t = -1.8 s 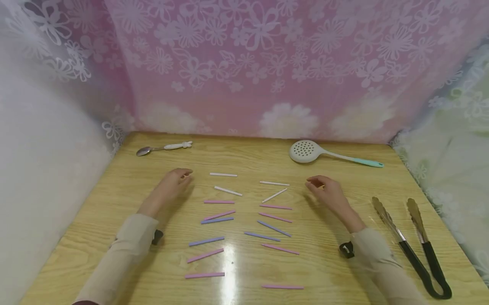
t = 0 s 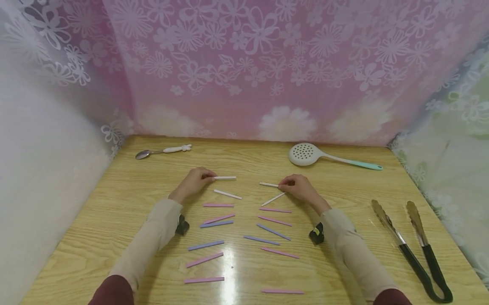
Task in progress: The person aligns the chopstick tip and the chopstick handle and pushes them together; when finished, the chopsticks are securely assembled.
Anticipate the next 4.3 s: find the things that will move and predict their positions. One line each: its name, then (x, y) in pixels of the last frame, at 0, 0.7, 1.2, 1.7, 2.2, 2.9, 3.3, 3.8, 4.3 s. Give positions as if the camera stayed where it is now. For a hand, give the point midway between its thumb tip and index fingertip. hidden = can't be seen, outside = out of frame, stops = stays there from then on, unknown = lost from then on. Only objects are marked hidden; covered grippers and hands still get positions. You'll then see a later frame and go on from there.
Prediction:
white chopstick handle: (225, 178) (232, 182) (232, 182) (232, 185) (235, 182) (236, 183) (235, 182) (233, 182) (231, 183)
white chopstick tip: (272, 185) (259, 186) stops
left hand: (222, 178) (228, 182) (228, 182) (231, 185) (234, 182) (234, 183) (234, 183) (233, 182) (228, 182)
right hand: (284, 187) (272, 187) (270, 188) (267, 187) (268, 185) (267, 185) (266, 186) (270, 186) (270, 187)

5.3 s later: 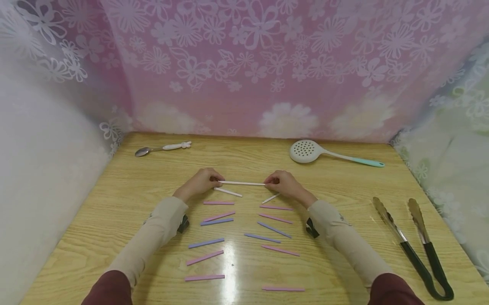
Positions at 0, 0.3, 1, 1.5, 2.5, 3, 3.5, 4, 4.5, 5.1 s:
white chopstick tip: (271, 197) (271, 197) (271, 197) (273, 198) (266, 186) (258, 187) stops
right hand: (270, 185) (270, 185) (284, 182) (283, 193) (281, 186) (271, 187) (270, 186) (270, 186) (267, 187) (266, 188)

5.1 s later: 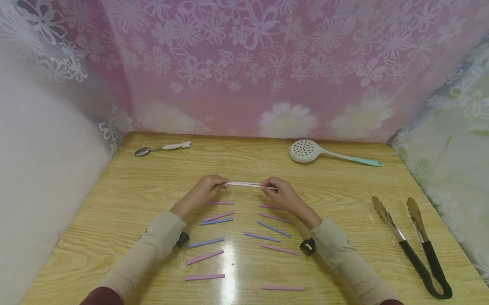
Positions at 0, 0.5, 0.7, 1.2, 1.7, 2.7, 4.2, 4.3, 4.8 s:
pink chopstick tip: (274, 208) (274, 208) (274, 208) (274, 208) (274, 208) (274, 208) (270, 207) (270, 207) (269, 199)
left hand: (234, 184) (231, 184) (230, 184) (228, 186) (228, 188) (227, 188) (222, 203) (222, 203) (226, 198)
right hand: (265, 188) (263, 188) (262, 187) (273, 188) (270, 190) (270, 191) (279, 207) (279, 207) (276, 201)

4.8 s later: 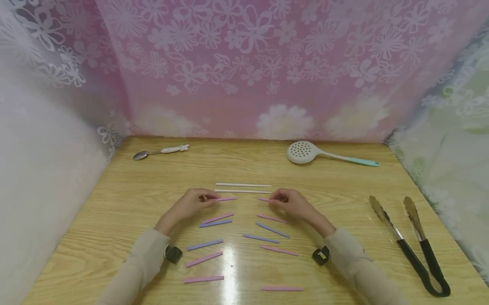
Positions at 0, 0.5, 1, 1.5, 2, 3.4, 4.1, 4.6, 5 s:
pink chopstick handle: (224, 199) (234, 198) (237, 200) (239, 204) (240, 208) (227, 198) stops
pink chopstick tip: (267, 200) (258, 199) (259, 201) (261, 205) (262, 209) (256, 200) stops
left hand: (224, 200) (231, 200) (237, 202) (241, 206) (241, 210) (223, 199) (223, 198) (222, 197) (217, 204)
right hand: (274, 202) (267, 200) (266, 202) (266, 208) (268, 211) (268, 200) (269, 199) (270, 198) (276, 206)

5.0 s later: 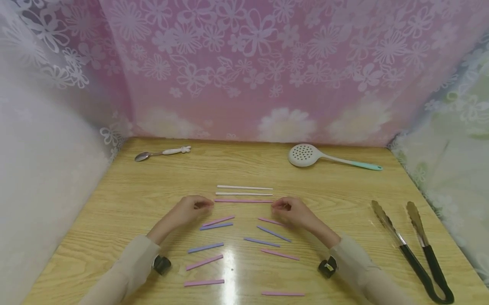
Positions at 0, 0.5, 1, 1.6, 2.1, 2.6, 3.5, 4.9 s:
pink chopstick handle: (219, 221) (223, 220) (223, 219) (231, 212) (234, 212) (236, 215) (239, 216) (232, 211)
pink chopstick tip: (274, 222) (270, 222) (269, 222) (261, 215) (260, 214) (260, 216) (261, 217) (260, 212)
left hand: (218, 206) (222, 220) (222, 220) (229, 213) (232, 213) (233, 216) (240, 216) (230, 210)
right hand: (277, 209) (279, 222) (279, 223) (269, 217) (267, 216) (266, 217) (266, 218) (272, 213)

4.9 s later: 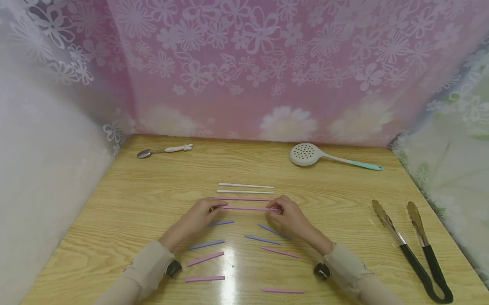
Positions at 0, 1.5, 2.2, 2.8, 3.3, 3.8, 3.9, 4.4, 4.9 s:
blue chopstick handle: (220, 223) (220, 223) (220, 223) (220, 223) (221, 220) (221, 221) (221, 220) (230, 217) (238, 215)
blue chopstick tip: (273, 230) (273, 230) (273, 230) (273, 230) (268, 228) (268, 229) (268, 228) (267, 222) (261, 219)
left hand: (231, 207) (226, 205) (225, 205) (219, 213) (224, 222) (226, 224) (226, 224) (233, 219) (239, 218)
right hand: (273, 211) (271, 207) (272, 207) (277, 217) (277, 230) (278, 230) (278, 230) (276, 224) (270, 221)

